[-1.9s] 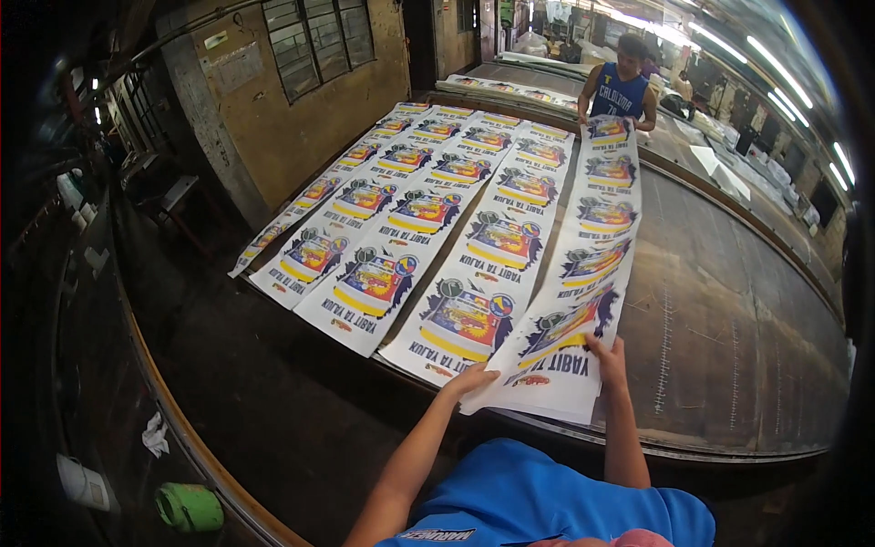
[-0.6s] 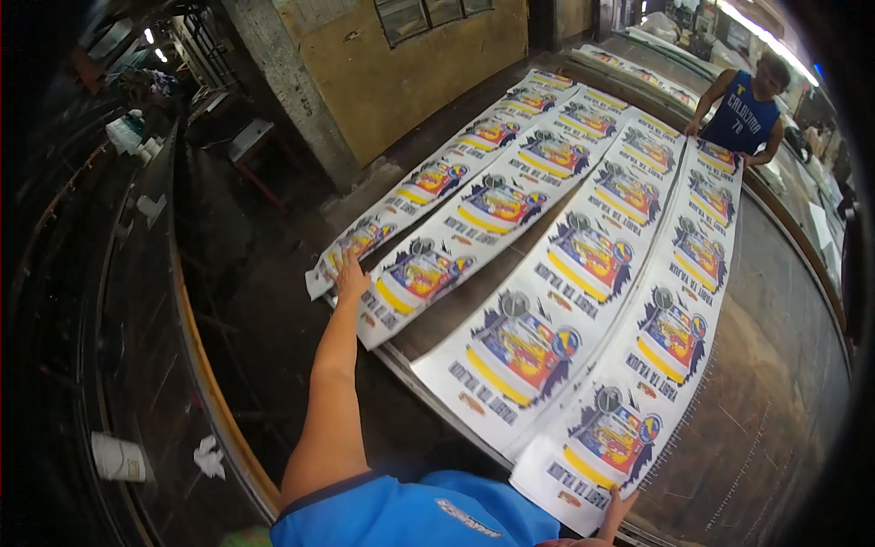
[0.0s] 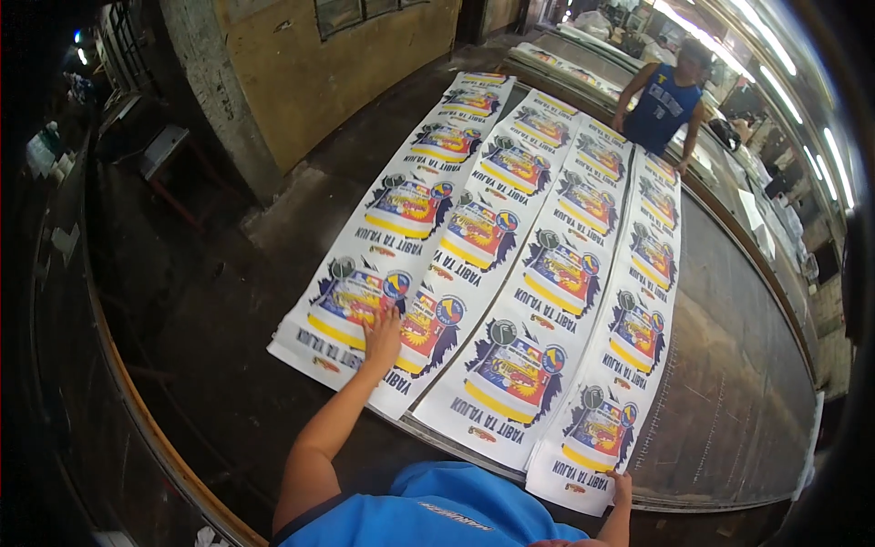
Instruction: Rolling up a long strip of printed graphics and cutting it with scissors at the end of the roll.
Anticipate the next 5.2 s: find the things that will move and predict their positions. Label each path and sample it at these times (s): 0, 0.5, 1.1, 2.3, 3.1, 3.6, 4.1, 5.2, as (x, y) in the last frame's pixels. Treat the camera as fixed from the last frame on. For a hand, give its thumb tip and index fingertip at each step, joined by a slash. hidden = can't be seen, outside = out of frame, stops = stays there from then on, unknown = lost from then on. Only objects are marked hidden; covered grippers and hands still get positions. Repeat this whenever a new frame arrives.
printed graphic strip: (645, 284) (645, 295) (645, 305) (640, 296) (638, 321) stops
printed graphic strip: (413, 202) (470, 244) (521, 249) (512, 243) (595, 250) (593, 267) (599, 278) (689, 298)
printed graphic strip: (479, 230) (479, 230) (479, 230) (481, 184) (565, 136) (561, 173) hidden hidden
left hand: (394, 333)/(393, 309) (446, 373)/(445, 353) (433, 377)/(438, 351) (358, 338)/(342, 330) (401, 280)/(408, 295) (387, 337)/(387, 344) (421, 361)/(414, 361) (570, 343)/(569, 339)

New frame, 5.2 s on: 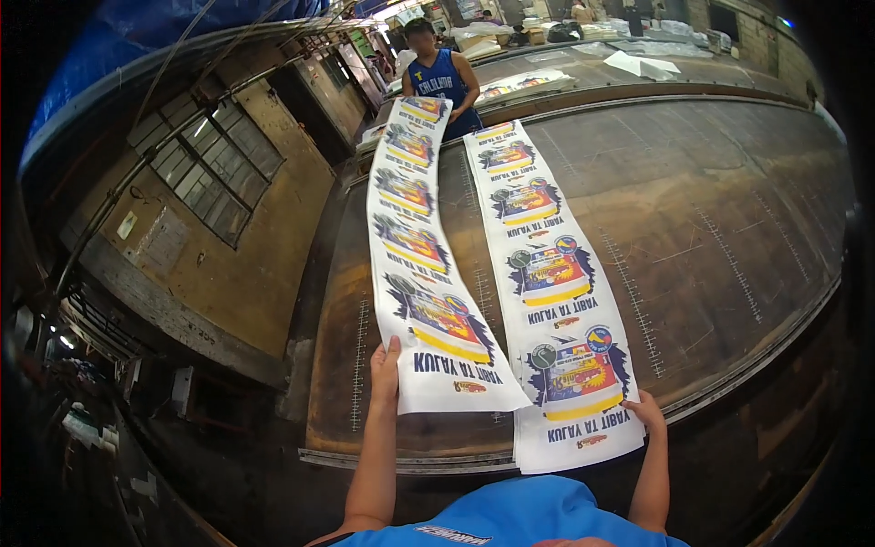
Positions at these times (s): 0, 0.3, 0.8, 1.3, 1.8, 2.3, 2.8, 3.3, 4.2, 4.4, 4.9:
printed graphic strip: (413, 246) (453, 233) (548, 274) (549, 281) (552, 281) (544, 275) (558, 273) (640, 70) stops
left hand: (395, 340)/(408, 337) (425, 367)/(439, 362) (515, 427)/(515, 429) (525, 431)/(513, 430) (518, 428)/(496, 417) (499, 416)/(483, 402) (501, 419)/(483, 403) (695, 366)/(691, 361) (721, 352)/(709, 344) (717, 343)/(702, 346) (814, 279)/(807, 262)
right hand: (623, 405)/(624, 394) (618, 405)/(618, 391) (631, 379)/(612, 386) (627, 379)/(613, 384) (605, 391)/(608, 381) (667, 469)/(662, 463) (752, 482)/(754, 474) unknown

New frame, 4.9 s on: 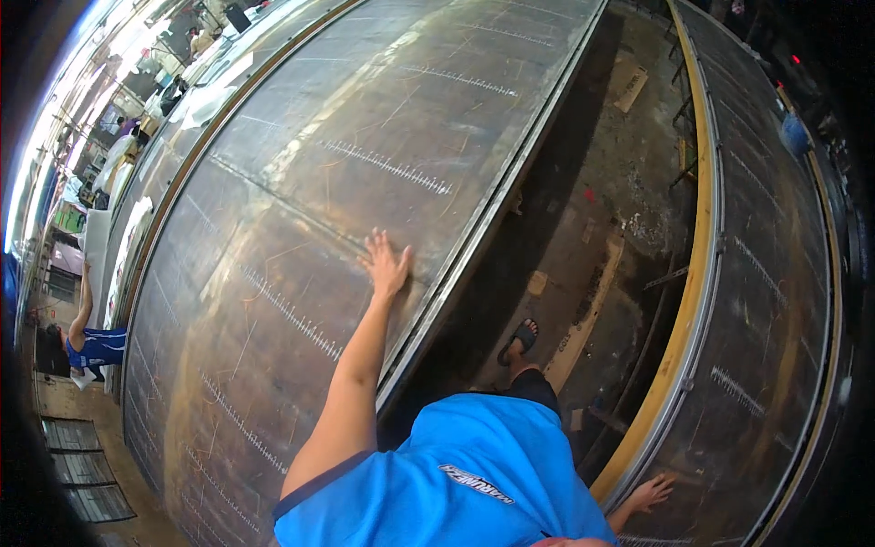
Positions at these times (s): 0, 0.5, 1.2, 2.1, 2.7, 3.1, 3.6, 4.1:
left hand: (406, 251)/(379, 234) (440, 214)/(410, 205) (426, 208)/(397, 223) (516, 58)/(495, 59) (524, 45)/(507, 45) (528, 33)/(514, 36) (576, 7)/(563, 4) (574, 6)/(563, 4)
right hand: (662, 474)/(675, 478) (686, 459)/(694, 470) (749, 222)/(758, 232) (746, 255)/(756, 265) (734, 152)/(743, 158) unknown

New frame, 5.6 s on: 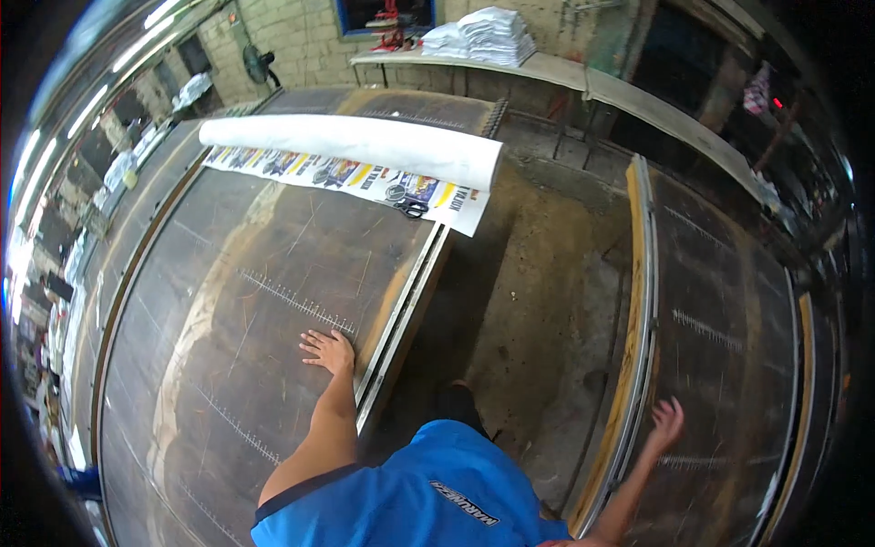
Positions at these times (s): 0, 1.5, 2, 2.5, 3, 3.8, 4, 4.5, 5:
large white roll of printed graphics: (355, 142) (355, 142) (355, 142) (361, 148) (364, 146) (353, 150) (353, 158) (329, 209) (295, 244)
black-handled scissors: (406, 206) (384, 232) (430, 167) (454, 113) (456, 149) (453, 141) stops
left hand: (333, 332)/(308, 331) (457, 227)/(439, 229) (499, 186)/(475, 175) (483, 186)/(468, 186) (481, 159)/(478, 179) (468, 156)/(469, 172) (461, 162)/(462, 183) (448, 184)/(436, 195) (387, 251)/(382, 284)
right hand: (668, 416)/(672, 406) (399, 227)/(382, 228) (439, 167)/(424, 160) (460, 115)/(451, 109) (458, 142)/(451, 144) (461, 155)/(444, 156) (454, 160)/(437, 162) (391, 243)/(385, 254) (390, 239)/(376, 248)

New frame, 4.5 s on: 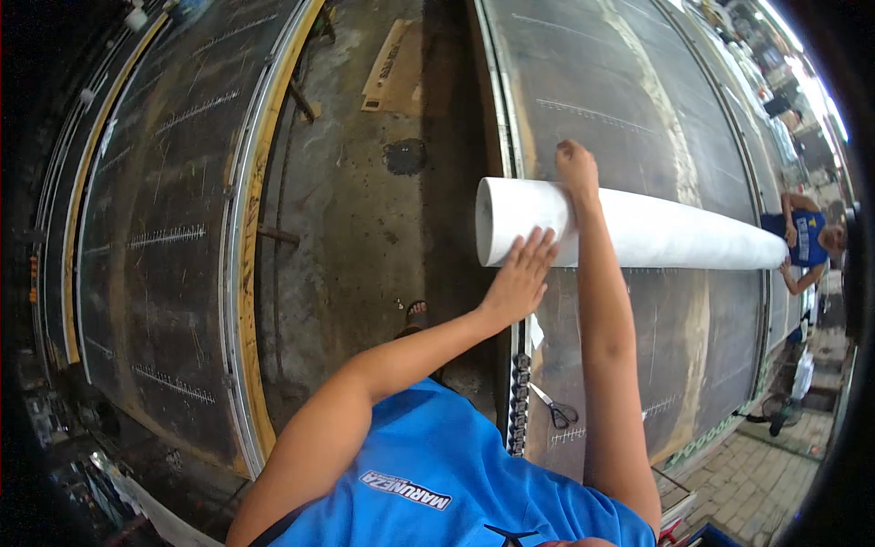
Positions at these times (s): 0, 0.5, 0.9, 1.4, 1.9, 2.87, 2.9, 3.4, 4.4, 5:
large white roll of printed graphics: (643, 230) (647, 181) (632, 150) (613, 96) (597, 51) outside outside outside outside outside
left hand: (547, 284)/(554, 241) (560, 133)/(542, 111) (528, 86)/(523, 74) (488, 63)/(490, 40) outside outside outside outside outside outside
right hand: (562, 152)/(560, 148) (566, 153)/(572, 132) (538, 66)/(539, 66) (502, 50)/(504, 35) outside outside outside outside outside outside

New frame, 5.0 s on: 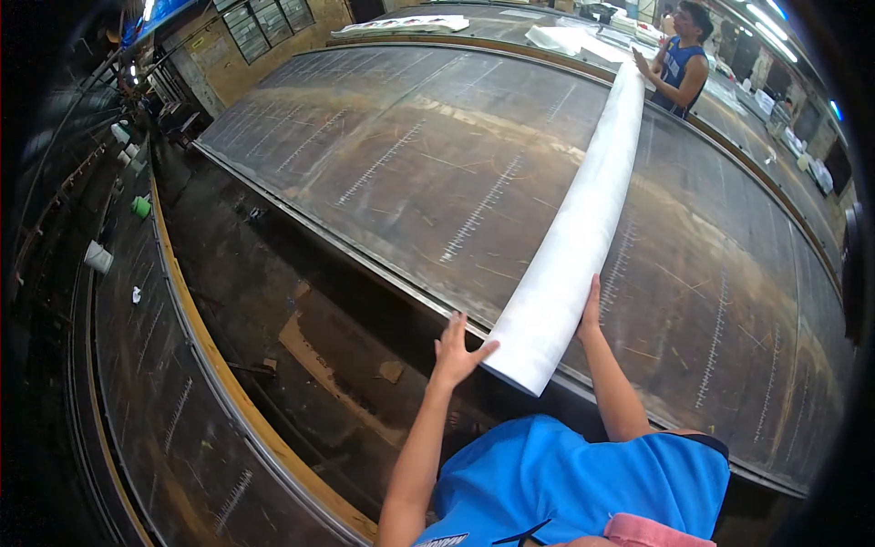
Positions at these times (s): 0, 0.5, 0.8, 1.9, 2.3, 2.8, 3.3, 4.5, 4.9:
large white roll of printed graphics: (588, 219) (483, 182) (410, 158) (293, 126) (270, 122) (236, 117) (228, 118) (222, 107) (221, 104)
left hand: (496, 349)/(463, 316) (367, 295)/(367, 282) (319, 244)/(320, 232) (246, 194)/(251, 179) (228, 182)/(234, 169) (203, 180)/(207, 169) (207, 161)/(210, 151) (203, 142)/(206, 132) (198, 136)/(202, 130)
right hand: (598, 275)/(581, 274) (493, 230)/(473, 231) (428, 202)/(415, 207) (300, 158)/(301, 165) (270, 153)/(274, 161) (236, 146)/(253, 150) (230, 134)/(246, 136) (216, 130)/(221, 135) (208, 131)/(218, 126)

